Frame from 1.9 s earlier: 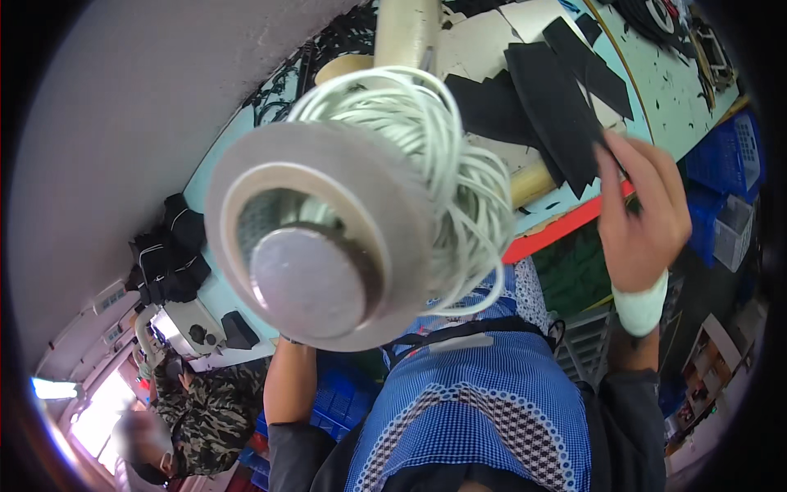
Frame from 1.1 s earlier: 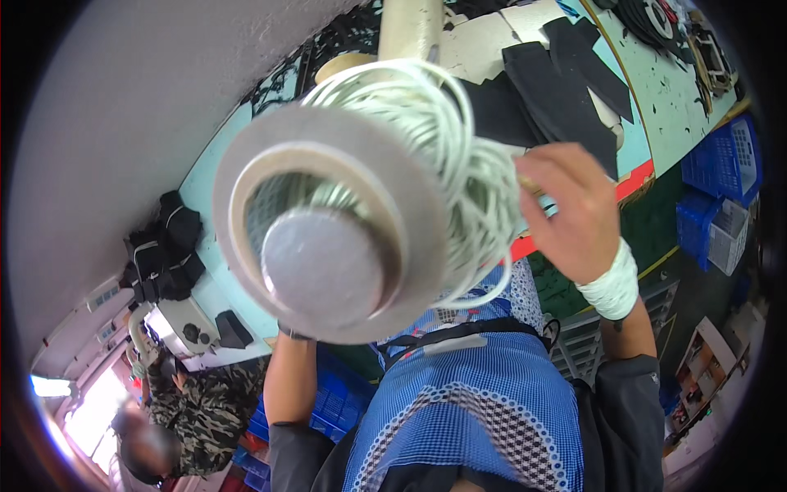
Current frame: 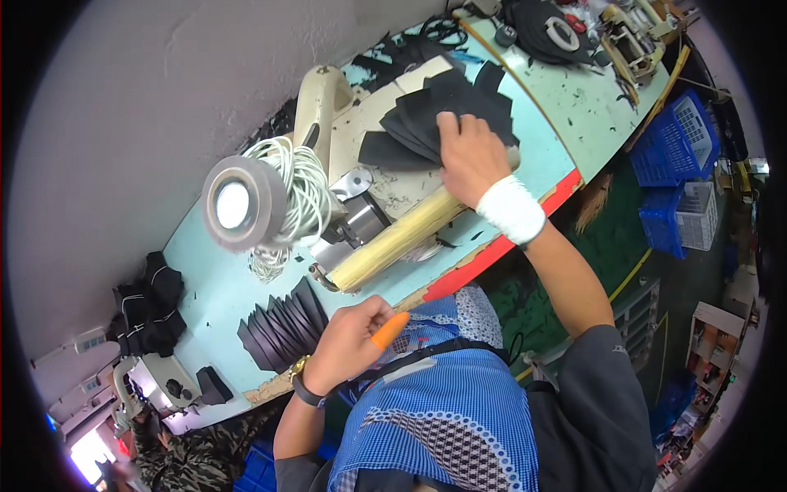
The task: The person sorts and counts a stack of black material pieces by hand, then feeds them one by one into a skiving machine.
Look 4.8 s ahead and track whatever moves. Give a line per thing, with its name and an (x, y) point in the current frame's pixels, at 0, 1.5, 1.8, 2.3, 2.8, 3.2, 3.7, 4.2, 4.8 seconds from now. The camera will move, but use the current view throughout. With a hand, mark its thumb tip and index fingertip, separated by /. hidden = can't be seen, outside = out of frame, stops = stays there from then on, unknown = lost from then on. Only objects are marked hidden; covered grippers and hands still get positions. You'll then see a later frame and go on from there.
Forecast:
stack of black material pieces: (437, 117) (497, 202) (539, 192) (502, 200) (517, 192) (487, 253) (482, 222) (383, 369) (359, 365)
black material piece: hidden (491, 93) (500, 112) (503, 138) hidden hidden hidden hidden hidden
left hand: (402, 319)/(389, 326) (511, 231)/(480, 183) (536, 225)/(527, 190) (532, 244)/(478, 197) (541, 226)/(494, 192) (474, 263)/(450, 243) (494, 250)/(442, 218) (351, 353)/(374, 286) (340, 323)/(371, 297)
right hand: (448, 154)/(449, 129) (497, 136)/(492, 99) (501, 124)/(497, 115) (507, 150)/(500, 140) (527, 182)/(529, 173) (486, 139)/(478, 126) (489, 245)/(473, 217) (418, 357)/(388, 352) (378, 370)/(359, 351)

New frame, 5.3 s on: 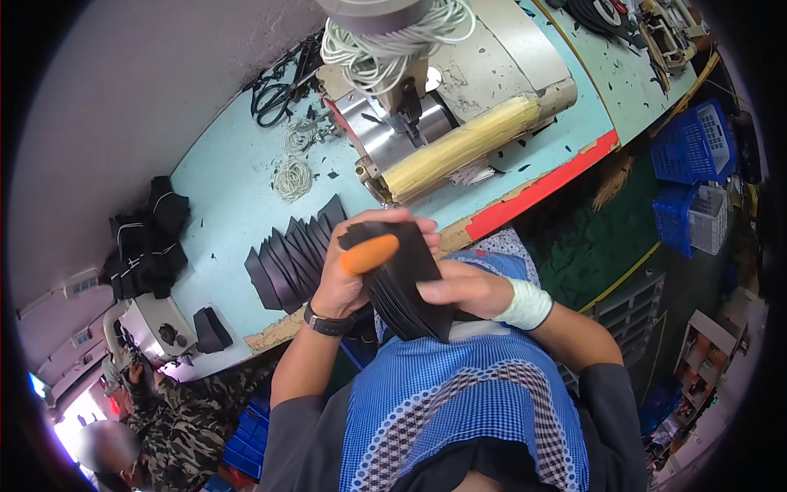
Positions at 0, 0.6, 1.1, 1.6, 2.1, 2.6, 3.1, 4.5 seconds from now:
stack of black material pieces: (400, 279) (424, 208) (430, 219) (433, 220) (438, 214) (438, 223) (439, 224) (445, 236)
left hand: (379, 230)/(408, 205) (392, 177)/(398, 192) (377, 187)/(387, 191) (362, 183)/(375, 177) (379, 176)/(386, 176) (353, 184)/(370, 173) (378, 196)/(377, 183) (411, 202)/(412, 200)
right hand: (421, 282)/(393, 283) (467, 200)/(451, 199) (478, 188)/(469, 198) (485, 184)/(473, 190) (490, 177)/(476, 178) (490, 175)/(477, 174) (491, 175)/(478, 171) (481, 243)/(450, 211)

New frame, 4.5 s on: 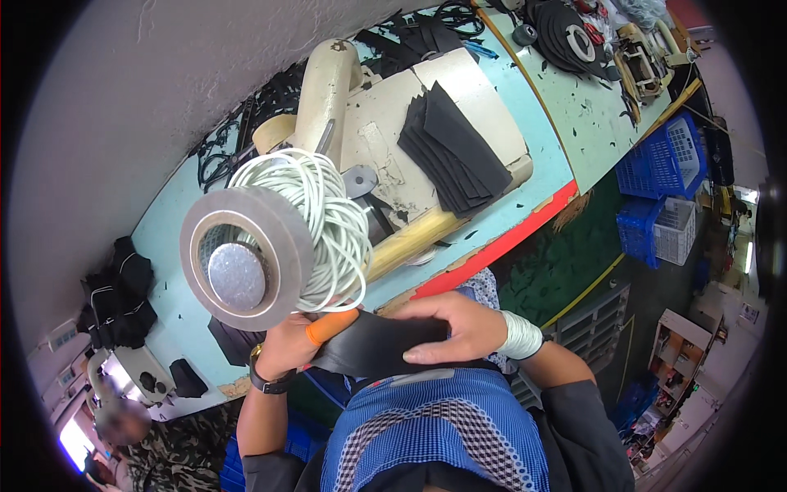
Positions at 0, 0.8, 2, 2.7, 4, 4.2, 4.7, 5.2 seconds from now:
stack of black material pieces: (379, 344) (377, 315) (405, 278) (440, 304) (454, 295) (445, 296) (423, 300) (412, 304)
left hand: (347, 312)/(350, 304) (312, 298)/(318, 264) (277, 281)/(294, 274) (308, 296)/(314, 266) (323, 307)/(334, 274) (323, 298)/(327, 264) (318, 289)/(319, 260) (331, 277)/(326, 264)
right hand: (409, 358)/(385, 318) (409, 285)/(402, 274) (405, 286)/(405, 284) (420, 277)/(410, 262) (427, 273)/(423, 257) (423, 275)/(419, 254) (423, 281)/(419, 264) (422, 287)/(419, 266)

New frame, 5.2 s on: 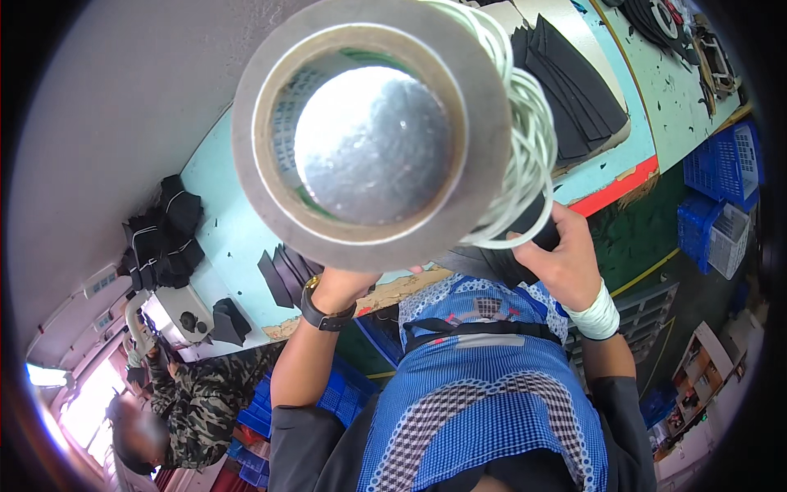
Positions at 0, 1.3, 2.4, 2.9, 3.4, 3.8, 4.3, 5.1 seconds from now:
stack of black material pieces: (498, 258) (551, 63) (466, 328) (468, 306) (467, 328) (469, 332) (432, 294) (372, 300)
left hand: (410, 217)/(402, 202) (474, 311)/(473, 267) (453, 337)/(461, 301) (439, 295)/(442, 275) (452, 339)/(456, 312) (446, 345)/(461, 308) (400, 279)/(402, 281) (368, 238)/(380, 216)
right hand: (515, 240)/(512, 216) (562, 118)/(586, 59) (483, 296)/(460, 296) (512, 255)/(479, 262) (487, 284)/(464, 277) (476, 282)/(461, 277) (488, 223)/(486, 188) (508, 123)/(498, 98)

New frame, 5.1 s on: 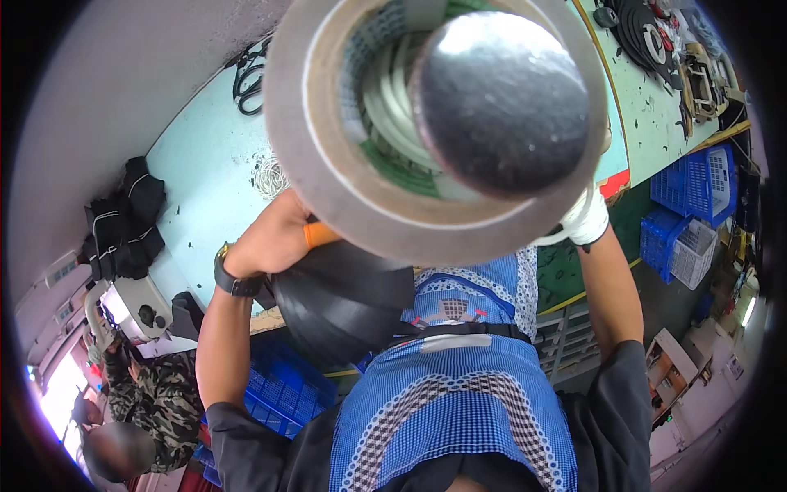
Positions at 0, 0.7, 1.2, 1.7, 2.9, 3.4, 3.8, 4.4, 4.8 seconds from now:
stack of black material pieces: (344, 299) (381, 322) (404, 335) (327, 359) (363, 277) hidden hidden hidden hidden
left hand: (343, 235)/(355, 212) (326, 238)/(330, 220) (389, 284)/(369, 283) (357, 386)/(338, 329) (348, 252)/(349, 228) (319, 245)/(330, 216) (314, 244)/(325, 218) (311, 240)/(322, 220) (327, 238)/(336, 220)
right hand: (494, 128)/(489, 102) (522, 140)/(523, 121) (523, 169)/(531, 153) (359, 395)/(343, 351) (478, 239)/(479, 216) (484, 182)/(478, 156) (484, 192)/(479, 188) (513, 171)/(508, 163) (534, 132)/(532, 125)

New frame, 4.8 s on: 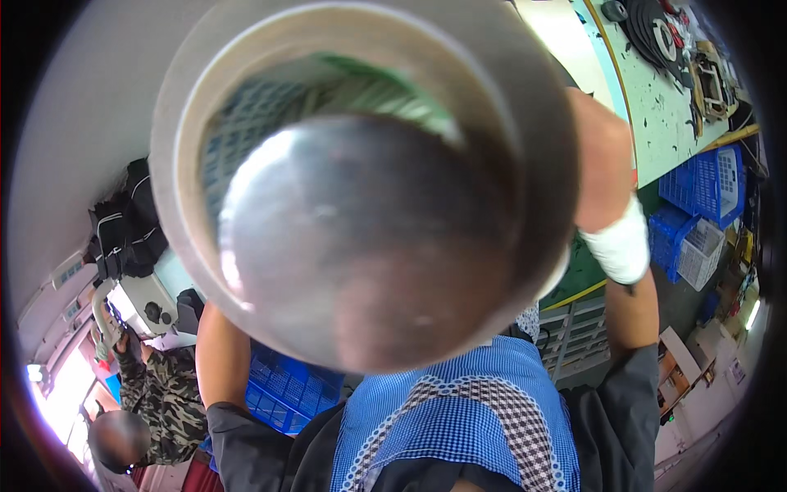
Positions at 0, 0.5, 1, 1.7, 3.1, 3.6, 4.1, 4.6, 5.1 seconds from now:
small bunch of black material pieces: hidden hidden hidden (529, 61) (552, 85) (552, 85) hidden hidden hidden
left hand: (326, 237)/(336, 218) (353, 245)/(360, 228) (429, 255)/(431, 239) (361, 274)/(360, 259) (320, 245)/(328, 216) (298, 259)/(279, 201) (299, 257)/(294, 206) (318, 258)/(311, 216) (314, 262)/(306, 219)
right hand: (538, 135)/(536, 128) (482, 196)/(475, 184) (508, 197)/(501, 176) (555, 115)/(560, 95) (467, 190)/(464, 180) (465, 187)/(467, 172) (462, 195)/(479, 191) (462, 162)/(489, 162) (462, 164)/(453, 129)

